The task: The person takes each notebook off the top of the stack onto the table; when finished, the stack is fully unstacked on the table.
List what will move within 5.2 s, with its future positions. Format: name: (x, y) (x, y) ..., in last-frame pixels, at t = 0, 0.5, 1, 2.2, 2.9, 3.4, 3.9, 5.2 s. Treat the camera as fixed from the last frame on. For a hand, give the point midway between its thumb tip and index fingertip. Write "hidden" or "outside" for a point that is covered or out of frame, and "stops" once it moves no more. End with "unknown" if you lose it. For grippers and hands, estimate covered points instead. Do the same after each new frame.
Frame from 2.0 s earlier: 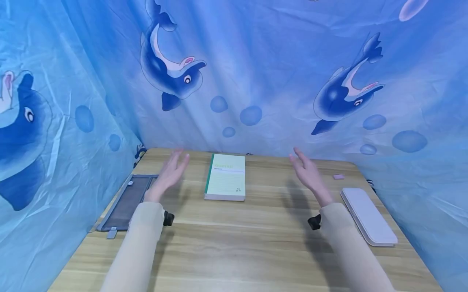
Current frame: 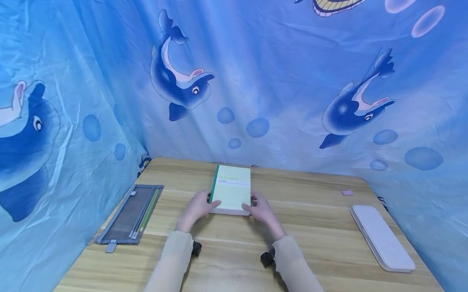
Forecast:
light green notebook: (232, 187) (232, 188) (232, 188) (209, 185) (195, 181) (191, 185) stops
left hand: (213, 199) (214, 198) (210, 201) (183, 195) (167, 192) (163, 195) (162, 196) (162, 199)

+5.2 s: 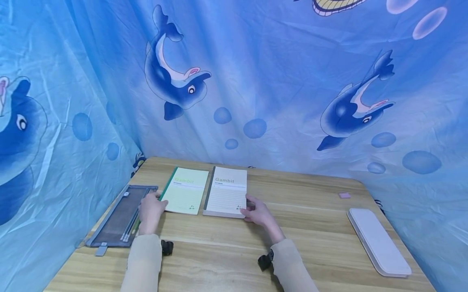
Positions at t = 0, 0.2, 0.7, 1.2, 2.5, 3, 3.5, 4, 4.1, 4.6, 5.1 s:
beige Gambit notebook: (227, 190) (227, 190) (227, 190) (227, 190) (227, 190) (227, 190) (231, 190) (237, 190) (238, 190) (246, 190) (261, 188)
left hand: (156, 201) (156, 201) (153, 203) (168, 193) (202, 202) stops
right hand: (239, 205) (239, 206) (239, 206) (239, 205) (240, 204) (238, 209) (241, 209) (249, 209) (250, 209) (258, 208) (272, 208)

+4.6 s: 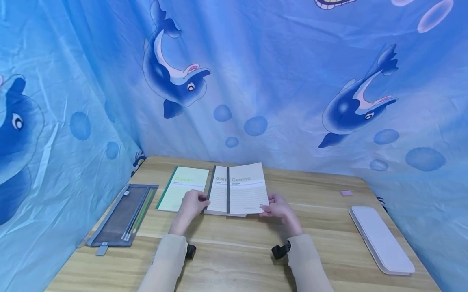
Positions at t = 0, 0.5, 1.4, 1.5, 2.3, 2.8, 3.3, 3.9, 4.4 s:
beige Gambit notebook: (247, 188) (262, 187) (269, 194) stops
right hand: (259, 207) (274, 207) (282, 214) (282, 214) (285, 216) (285, 215) (286, 202) (259, 193) (239, 201)

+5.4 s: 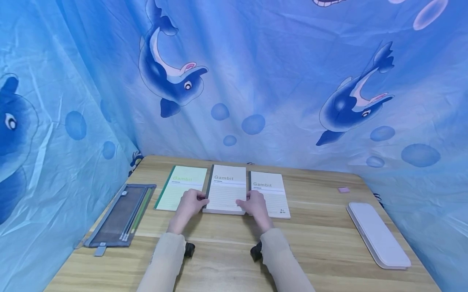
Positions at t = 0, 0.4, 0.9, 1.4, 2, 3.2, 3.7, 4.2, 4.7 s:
beige Gambit notebook: (227, 188) (228, 188) (234, 188) (246, 191) (272, 191) (310, 197) stops
right hand: (236, 204) (238, 201) (247, 198) (258, 199) (285, 200) (326, 208) (327, 210) (327, 214) (328, 215)

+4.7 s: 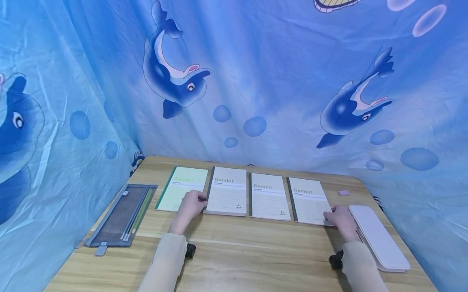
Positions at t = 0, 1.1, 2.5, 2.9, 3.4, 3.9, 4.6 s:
right hand: (328, 217) (320, 202) (245, 193) (238, 196) (238, 196) (237, 196) (243, 194)

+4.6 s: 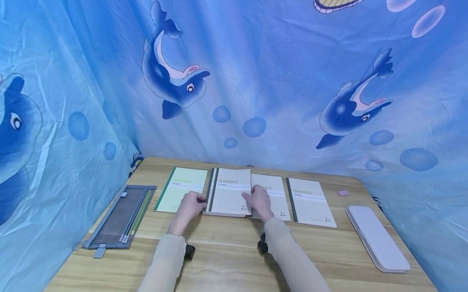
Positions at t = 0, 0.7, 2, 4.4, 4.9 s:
beige Gambit notebook: (231, 191) (245, 192) (289, 200) (329, 264) (329, 264)
right hand: (243, 194) (258, 193) (301, 203) (349, 278) unknown

